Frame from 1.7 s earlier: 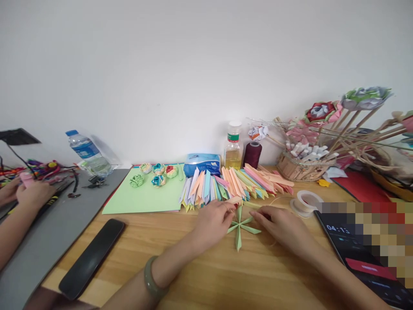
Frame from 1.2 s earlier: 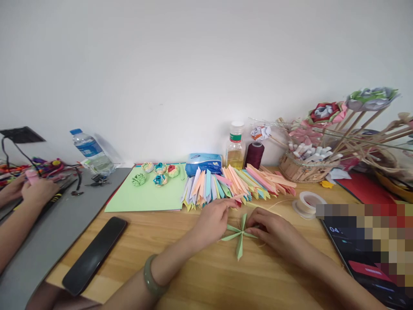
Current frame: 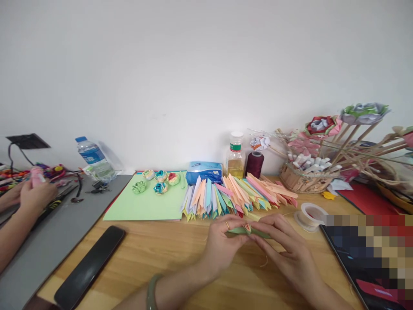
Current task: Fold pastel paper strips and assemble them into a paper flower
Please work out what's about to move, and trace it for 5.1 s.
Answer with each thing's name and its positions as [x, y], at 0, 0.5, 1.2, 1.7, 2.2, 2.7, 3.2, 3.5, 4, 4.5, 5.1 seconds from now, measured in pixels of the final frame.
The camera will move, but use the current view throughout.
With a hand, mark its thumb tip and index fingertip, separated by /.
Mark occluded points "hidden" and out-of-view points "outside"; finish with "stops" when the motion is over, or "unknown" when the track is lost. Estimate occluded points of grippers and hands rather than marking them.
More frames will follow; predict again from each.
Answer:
green and peach folded paper flower: [248, 230] [249, 235] [250, 239] [251, 245] [251, 245] [250, 240] [247, 250] [249, 248] [247, 247] [247, 246] [244, 244]
left hand: [253, 235]/[251, 225] [250, 238]/[246, 233] [249, 241]/[248, 241] [249, 245]/[247, 247] [248, 245]/[248, 250] [258, 249]/[246, 239] [257, 253]/[245, 242] [253, 243]/[244, 237] [252, 242]/[246, 234] [253, 240]/[244, 234] [249, 240]/[240, 231]
right hand: [255, 234]/[246, 222] [260, 240]/[251, 233] [266, 243]/[256, 241] [263, 244]/[260, 245] [263, 247]/[257, 248] [252, 243]/[255, 244] [248, 242]/[251, 245] [251, 237]/[252, 241] [248, 238]/[249, 238] [247, 236]/[250, 237] [243, 236]/[248, 237]

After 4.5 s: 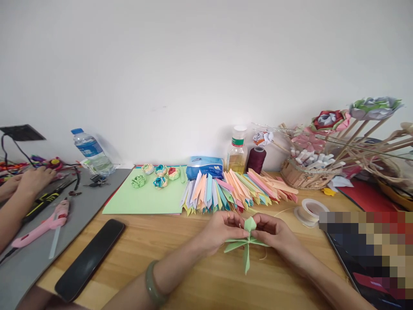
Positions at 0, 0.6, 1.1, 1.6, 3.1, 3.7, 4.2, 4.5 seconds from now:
green and peach folded paper flower: [248, 241] [245, 238] [243, 226] [246, 228] [255, 264] [237, 253] stops
left hand: [254, 235]/[245, 229] [250, 235]/[241, 226] [245, 221]/[236, 217] [239, 235]/[253, 219] [253, 270]/[246, 270] outside/[346, 309] outside outside
right hand: [248, 231]/[251, 232] [244, 230]/[248, 232] [250, 227]/[250, 224] [258, 233]/[250, 223] unknown

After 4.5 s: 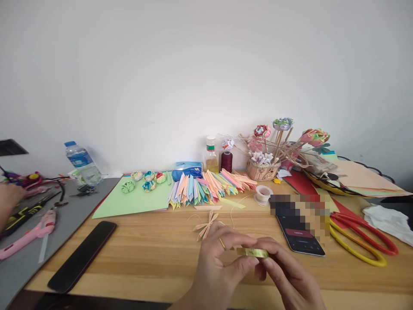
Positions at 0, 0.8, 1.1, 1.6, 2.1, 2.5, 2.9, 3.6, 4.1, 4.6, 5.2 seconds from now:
yellowish clear tape roll: [252, 252] [254, 264] [253, 266] [253, 271] [252, 268] [251, 265] [250, 265] [248, 260] [249, 236] stops
left hand: [256, 257]/[256, 247] [257, 271]/[252, 261] [261, 275]/[258, 265] [272, 287]/[265, 270] [261, 279]/[255, 268] [246, 263]/[242, 261] [245, 264]/[238, 261] [250, 256]/[229, 254] [241, 244]/[245, 236] [242, 242]/[238, 247] [233, 235]/[232, 231]
right hand: [263, 257]/[252, 252] [266, 264]/[261, 276] [260, 268]/[260, 280] [258, 274]/[257, 290] [259, 269]/[258, 290] [258, 265]/[253, 279] [254, 263]/[254, 280] [245, 258]/[247, 277] [243, 247]/[248, 247] [241, 249]/[243, 246] [239, 242]/[246, 242]

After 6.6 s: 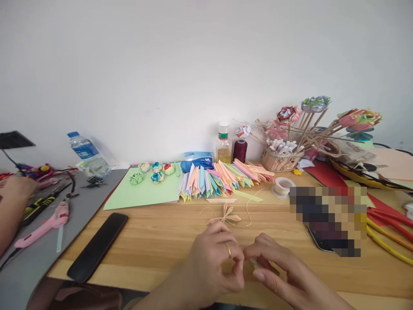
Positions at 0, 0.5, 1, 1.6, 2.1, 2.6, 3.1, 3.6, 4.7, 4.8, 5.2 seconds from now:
green and peach folded paper flower: [225, 216] [225, 216] [227, 212] [238, 221] [236, 231] [236, 241] [235, 242] [233, 237] [221, 246] [222, 247] [230, 244]
yellowish clear tape roll: [260, 266] [271, 288] [285, 243] [272, 258] [281, 268] [273, 265] [273, 267] [274, 269] hidden hidden [269, 245]
left hand: [234, 258]/[243, 270] [244, 261]/[247, 274] [224, 217]/[224, 217] [247, 222]/[242, 222] [228, 227]/[242, 230] [238, 245]/[253, 237] [236, 244]/[251, 235] [232, 240]/[248, 235] [223, 250]/[235, 241] [223, 250]/[235, 242] [230, 248]/[232, 240]
right hand: [254, 271]/[246, 268] [254, 263]/[255, 283] [270, 222]/[270, 237] [257, 247]/[256, 264] [262, 246]/[264, 264] [247, 247]/[253, 267] [239, 242]/[239, 260] [242, 239]/[247, 261] [229, 244]/[236, 242] [229, 245]/[234, 240] [243, 251]/[237, 246]

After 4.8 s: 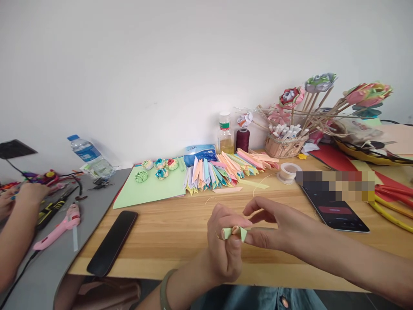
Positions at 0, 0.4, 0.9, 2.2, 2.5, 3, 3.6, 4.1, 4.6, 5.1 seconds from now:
green and peach folded paper flower: [236, 232] [243, 229] [250, 233] [254, 252] [260, 256] [260, 248] [261, 248] [262, 247] [259, 262] [261, 265]
yellowish clear tape roll: hidden [282, 227] [280, 227] [287, 230] [294, 229] [296, 234] [297, 242] [299, 245] [296, 252] [296, 257]
left hand: [236, 236]/[248, 227] [243, 234]/[244, 225] [266, 207]/[265, 232] [259, 245]/[278, 266] [264, 245]/[282, 278] [266, 260]/[279, 272] [268, 279]/[292, 248] [266, 278]/[275, 253] [263, 253]/[272, 251] [260, 256]/[270, 263]
right hand: [242, 231]/[245, 226] [256, 235]/[250, 232] [275, 229]/[260, 217] [273, 239]/[266, 233] [282, 238]/[271, 231] unknown

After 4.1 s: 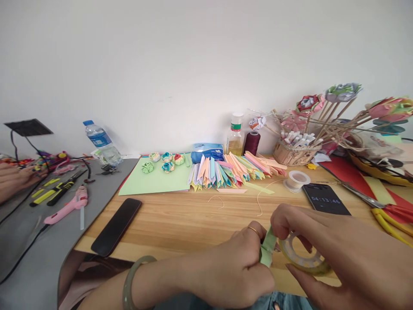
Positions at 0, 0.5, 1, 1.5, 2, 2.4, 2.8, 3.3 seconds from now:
green and peach folded paper flower: [267, 250] [264, 263] [264, 266] [263, 265] [261, 265] [264, 254] [263, 245] [262, 244]
yellowish clear tape roll: [305, 252] [303, 259] [302, 263] [304, 260] [305, 256] [301, 245] [303, 238] [301, 231]
left hand: [269, 279]/[280, 257] [268, 254]/[278, 254] [264, 257]/[275, 265] [266, 264]/[280, 271] [268, 261]/[281, 275] [260, 269]/[275, 278] [264, 257]/[278, 275] [268, 259]/[279, 268]
right hand: [306, 262]/[281, 246] [302, 268]/[278, 248] [303, 271]/[277, 250] unknown

